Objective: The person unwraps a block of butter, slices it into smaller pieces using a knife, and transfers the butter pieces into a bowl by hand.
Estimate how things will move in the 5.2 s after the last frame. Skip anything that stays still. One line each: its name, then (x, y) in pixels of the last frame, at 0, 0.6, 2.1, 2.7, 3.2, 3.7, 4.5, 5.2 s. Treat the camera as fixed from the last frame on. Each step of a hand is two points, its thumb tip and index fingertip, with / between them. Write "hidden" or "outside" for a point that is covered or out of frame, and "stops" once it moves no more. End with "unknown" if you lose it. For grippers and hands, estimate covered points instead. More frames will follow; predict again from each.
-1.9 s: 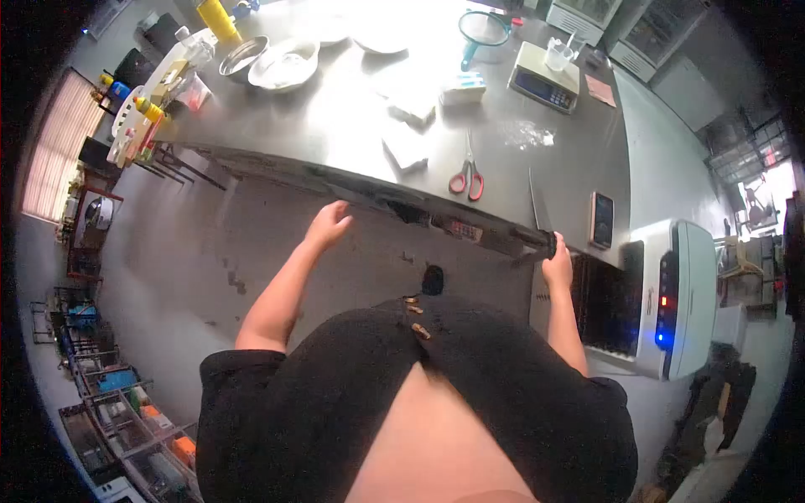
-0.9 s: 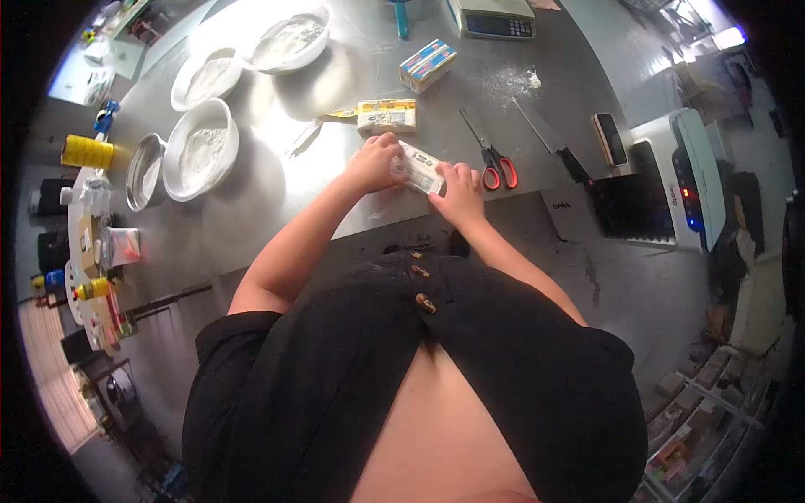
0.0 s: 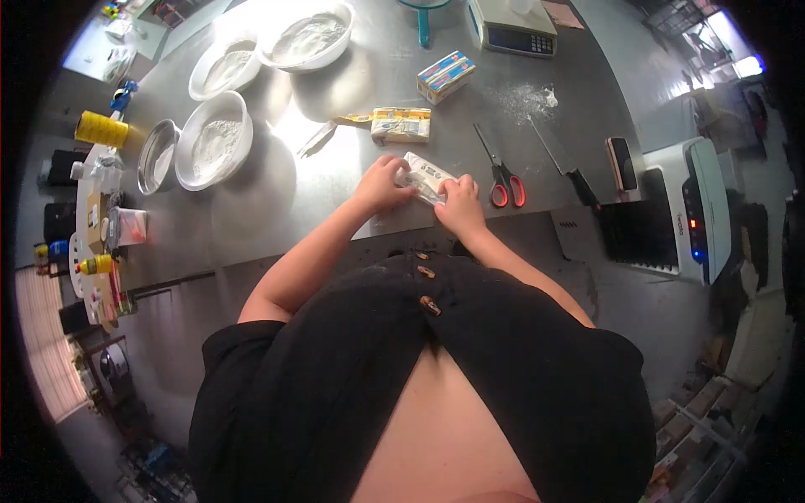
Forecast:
butter block in white paper wrapper: (425, 177) (410, 195) (420, 199) (420, 193) (415, 197) (415, 189) (416, 198) (407, 197)
left hand: (412, 189)/(402, 171) (402, 222)/(398, 215) (395, 201)/(397, 192) (374, 192)/(379, 195) (385, 216)/(400, 200) (368, 230)/(369, 228) (391, 217)/(390, 206) (370, 182)/(369, 180)
right hand: (438, 204)/(441, 192) (432, 201)/(426, 196) (428, 230)/(429, 229) (455, 194)/(454, 193) (430, 211)/(430, 211) (467, 202)/(467, 202) (446, 197)/(445, 189) (443, 159)/(444, 160)

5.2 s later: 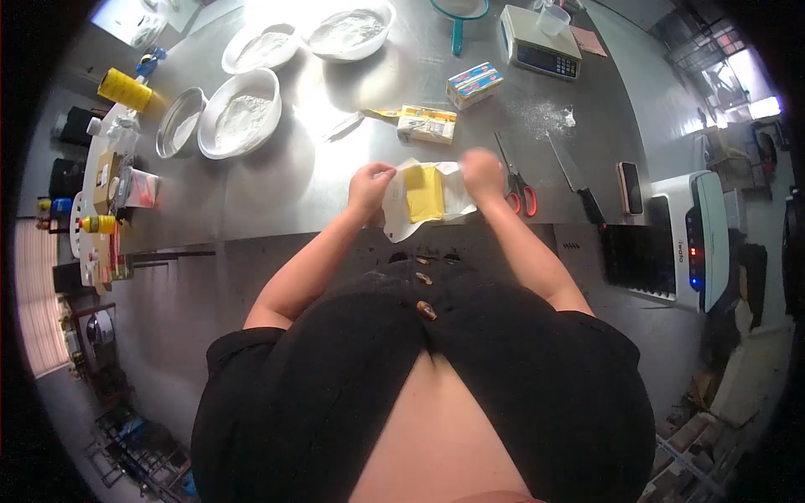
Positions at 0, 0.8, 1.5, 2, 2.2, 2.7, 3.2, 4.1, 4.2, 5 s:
butter block in white paper wrapper: (424, 194) (432, 190) (433, 195) (438, 187) (437, 187) (439, 187) (440, 194) (443, 191) (441, 192) (427, 202)
left hand: (392, 173)/(390, 171) (418, 163)/(416, 159) (410, 161)/(406, 165) (391, 151)/(389, 152) (402, 141)/(398, 140) (419, 153)/(417, 156) (431, 163)/(427, 168) (436, 161)/(434, 158) (426, 158)/(422, 158) (403, 167)/(396, 171)
right hand: (464, 161)/(465, 163) (467, 176)/(468, 162) (461, 159)/(461, 158) (481, 164)/(482, 164) (476, 163)/(479, 163) (471, 169)/(477, 160) (475, 172)/(475, 169) (480, 172)/(479, 168) (482, 170)/(481, 167) (465, 166)/(464, 164)

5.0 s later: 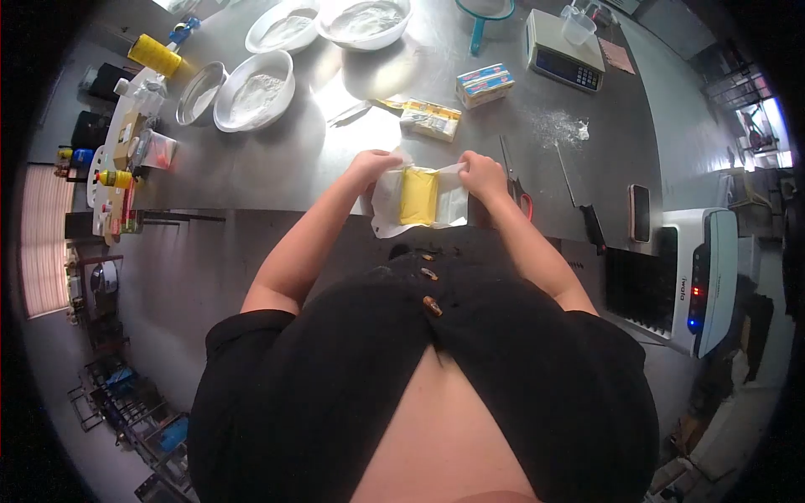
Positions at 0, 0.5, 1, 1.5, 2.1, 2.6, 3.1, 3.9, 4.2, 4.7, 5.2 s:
butter block in white paper wrapper: (419, 196) (418, 194) (414, 193) (405, 191) (396, 190) (391, 175) (388, 172) (369, 167) stops
black-handled kitchen knife: (576, 199) (576, 199) (576, 199) (576, 199) (576, 199) (576, 199) (576, 199) (576, 199) (574, 199) (589, 176) (425, 125)
left hand: (398, 158)/(393, 162) (372, 168)/(374, 170) (381, 165)/(383, 167) (367, 176)/(368, 179) (373, 161)/(370, 162) (348, 163)/(348, 163) (345, 166)/(344, 167) (329, 165)/(329, 164) (329, 168)/(326, 162) (327, 168)/(324, 161) (316, 148)/(307, 135)
right hand: (462, 165)/(461, 163) (458, 162)/(459, 161) (439, 158)/(441, 158) (417, 145)/(417, 140) (438, 182)/(455, 154) (437, 154)/(459, 127) (435, 181)/(455, 149) (526, 156)/(531, 131) (586, 227)/(595, 210) (588, 227)/(597, 217) (468, 159)/(469, 145)

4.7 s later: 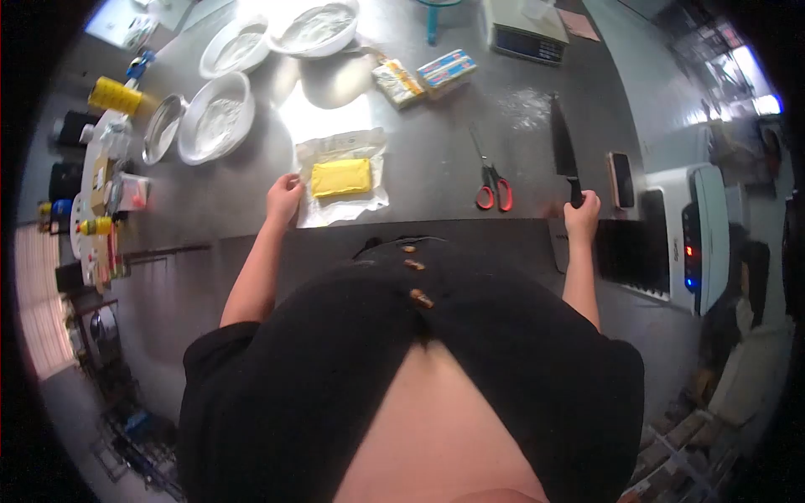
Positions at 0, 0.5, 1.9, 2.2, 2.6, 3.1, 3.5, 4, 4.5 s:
black-handled kitchen knife: (565, 151) (384, 125) (348, 153) stops
left hand: (299, 184)/(295, 177) (284, 166)/(273, 153) (315, 135)/(307, 120) (314, 136)/(306, 120) (318, 143)/(303, 122) (324, 162)/(325, 158) (317, 146)/(321, 133) (312, 145)/(312, 125) (316, 147)/(314, 127)
right hand: (570, 203)/(579, 191) (438, 154)/(437, 140) (386, 155)/(389, 150) (390, 154)/(391, 152) (389, 163)/(393, 155) (388, 160)/(390, 154) stops

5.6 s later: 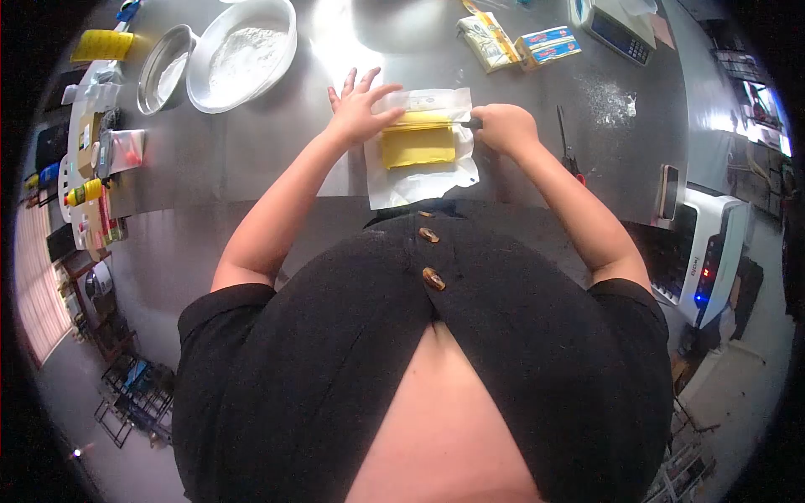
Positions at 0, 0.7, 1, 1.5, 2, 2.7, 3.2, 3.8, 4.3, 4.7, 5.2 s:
left hand: (397, 115)/(396, 90) (389, 103)/(389, 83) (386, 101)/(383, 77) (399, 116)/(381, 79) (398, 128)/(376, 78) (422, 114)/(401, 65) (391, 103)/(371, 79) (389, 107)/(374, 82) (387, 109)/(375, 82) (399, 132)/(369, 80) (396, 120)/(371, 77)

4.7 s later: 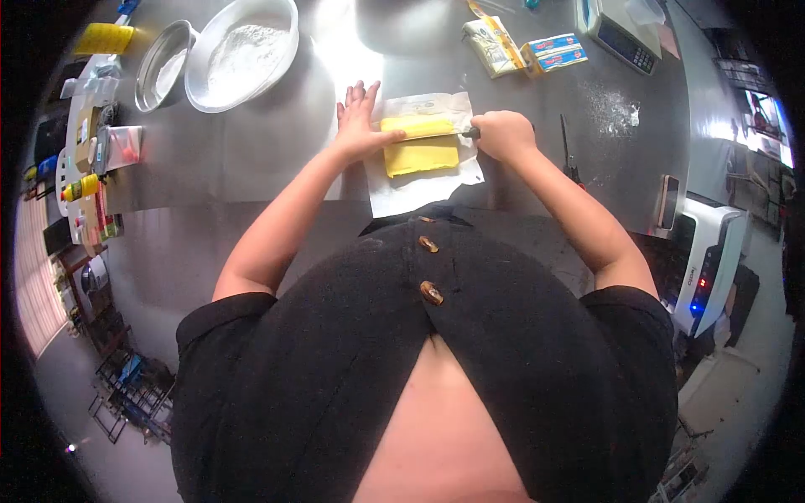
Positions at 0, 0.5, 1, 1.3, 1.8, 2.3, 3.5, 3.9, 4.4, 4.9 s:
left hand: (400, 136)/(372, 82) (397, 124)/(373, 79) (393, 122)/(369, 84) (386, 118)/(369, 84) (384, 119)/(366, 87) (399, 143)/(372, 82) (412, 115)/(382, 73) (392, 117)/(373, 92) stops

